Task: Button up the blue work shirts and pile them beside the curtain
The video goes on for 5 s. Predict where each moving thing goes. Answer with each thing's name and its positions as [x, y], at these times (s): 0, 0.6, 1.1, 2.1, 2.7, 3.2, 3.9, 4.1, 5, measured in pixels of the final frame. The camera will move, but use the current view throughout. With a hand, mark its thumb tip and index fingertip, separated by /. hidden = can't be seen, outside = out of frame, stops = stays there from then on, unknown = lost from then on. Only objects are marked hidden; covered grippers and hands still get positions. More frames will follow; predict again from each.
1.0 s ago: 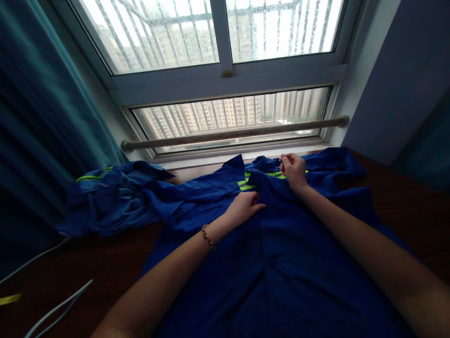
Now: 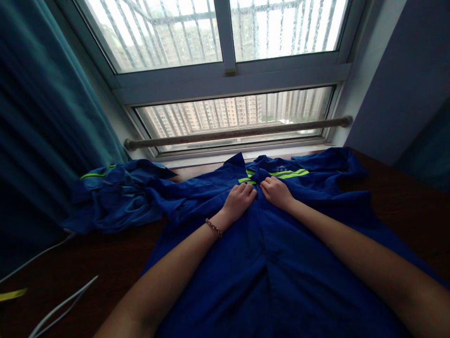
blue work shirt with neon stripes: [264, 235] [263, 235] [265, 237] [267, 236] [263, 221] [265, 211] [260, 221] [258, 223] [259, 226]
left hand: [252, 195]/[256, 194] [264, 208]/[259, 210] [264, 207]/[259, 208] [265, 200]/[263, 203] [259, 192]/[261, 190] [266, 192]/[258, 197] [261, 217]/[251, 218] [261, 217]/[255, 220] [261, 216]/[255, 221]
right hand: [262, 186]/[263, 188] [258, 203]/[255, 201] [265, 212]/[260, 211] [266, 204]/[266, 200] [265, 182]/[267, 184] [277, 177]/[278, 183] [260, 225]/[260, 228] [262, 224]/[258, 224] [263, 221]/[262, 216]

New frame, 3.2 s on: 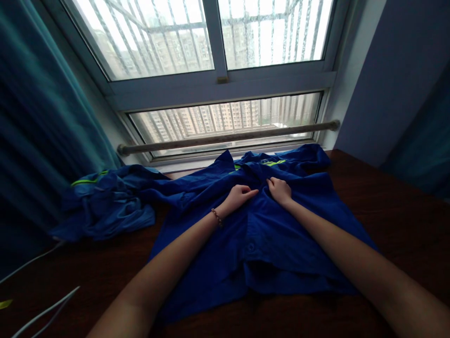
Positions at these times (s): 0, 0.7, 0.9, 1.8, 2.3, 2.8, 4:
blue work shirt with neon stripes: [257, 214] [250, 224] [248, 225] stops
left hand: [256, 196]/[250, 201] [251, 220]/[242, 221] [251, 220]/[246, 223] [252, 219]/[246, 224] [253, 215]/[253, 213] [258, 227]/[248, 230] [252, 225]/[244, 228]
right hand: [268, 180]/[270, 186] [250, 228]/[251, 231] [252, 226]/[248, 227] [253, 224]/[253, 219] [256, 217]/[256, 214] [258, 209]/[261, 208] [254, 237]/[255, 240]

